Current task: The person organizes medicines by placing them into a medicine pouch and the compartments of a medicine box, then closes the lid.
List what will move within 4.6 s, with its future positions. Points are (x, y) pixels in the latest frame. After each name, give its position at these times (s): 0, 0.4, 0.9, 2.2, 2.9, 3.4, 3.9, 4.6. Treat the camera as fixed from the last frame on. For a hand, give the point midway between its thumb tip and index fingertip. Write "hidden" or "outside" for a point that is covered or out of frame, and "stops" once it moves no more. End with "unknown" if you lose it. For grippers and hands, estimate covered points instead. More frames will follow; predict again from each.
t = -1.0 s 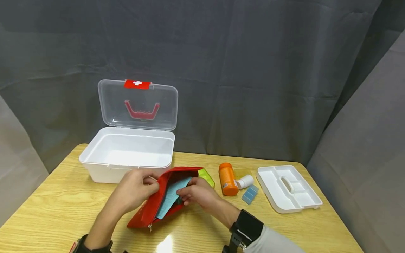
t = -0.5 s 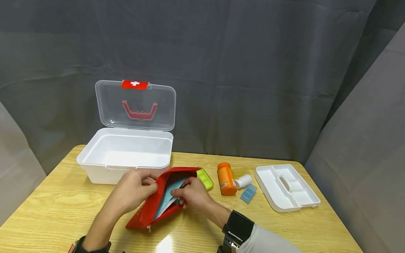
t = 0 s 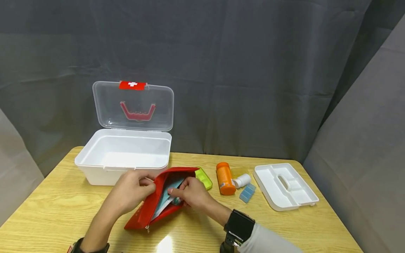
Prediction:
lime green pill case: (203, 179) (203, 179) (201, 182) (200, 185) (199, 195) (202, 198) (206, 198) (201, 197)
right hand: (181, 190) (195, 188) (209, 172) (206, 180) (203, 184) (210, 185) (214, 183) (209, 181)

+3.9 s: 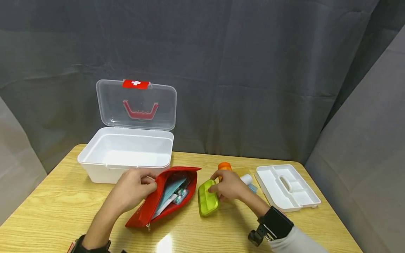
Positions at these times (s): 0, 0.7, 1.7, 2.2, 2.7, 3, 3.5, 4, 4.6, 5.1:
light blue flat packet: (169, 193) (169, 193) (169, 193) (169, 193) (169, 193) (169, 193) (169, 193) (169, 193) (165, 201) (162, 204)
lime green pill case: (208, 197) (203, 196) (175, 188) (174, 188) (172, 188) (172, 189) (171, 189) (171, 189) (168, 191) (168, 192)
right hand: (215, 183) (211, 181) (189, 176) (187, 177) (186, 179) (187, 180) (197, 178) (200, 171) (201, 174) (205, 177)

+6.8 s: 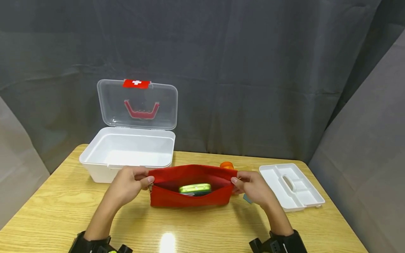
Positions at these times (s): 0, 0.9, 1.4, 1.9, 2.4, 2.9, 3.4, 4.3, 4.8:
red zippered pouch: (192, 186) (201, 186) (198, 184) (206, 183) (208, 183) (213, 183) (202, 190) (192, 185) (190, 184)
lime green pill case: (195, 189) (206, 189) (213, 188) (220, 188) (221, 187) hidden hidden hidden hidden
left hand: (161, 179) (179, 177) (187, 175) (194, 182) (193, 183) (192, 184) (187, 178) (165, 166) (161, 164)
right hand: (237, 182) (242, 172) (201, 188) (190, 193) (192, 192) (196, 193) (210, 191) (240, 187) (244, 186)

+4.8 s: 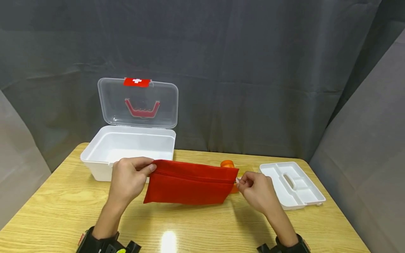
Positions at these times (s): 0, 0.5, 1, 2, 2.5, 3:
red zippered pouch: (191, 183) (193, 184) (190, 185) (192, 190) stops
left hand: (162, 163) (164, 165) (161, 169) (163, 179) (162, 185) (162, 186)
right hand: (245, 184) (240, 183) (235, 185) (234, 188) (233, 191) (234, 191)

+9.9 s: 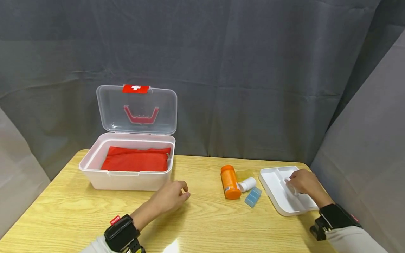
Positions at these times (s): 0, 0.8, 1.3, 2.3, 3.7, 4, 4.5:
white compartment tray with handle: hidden (288, 184) (255, 181) (224, 189) (207, 217) stops
left hand: (195, 192) (205, 197) (215, 178) (201, 172) (186, 198) stops

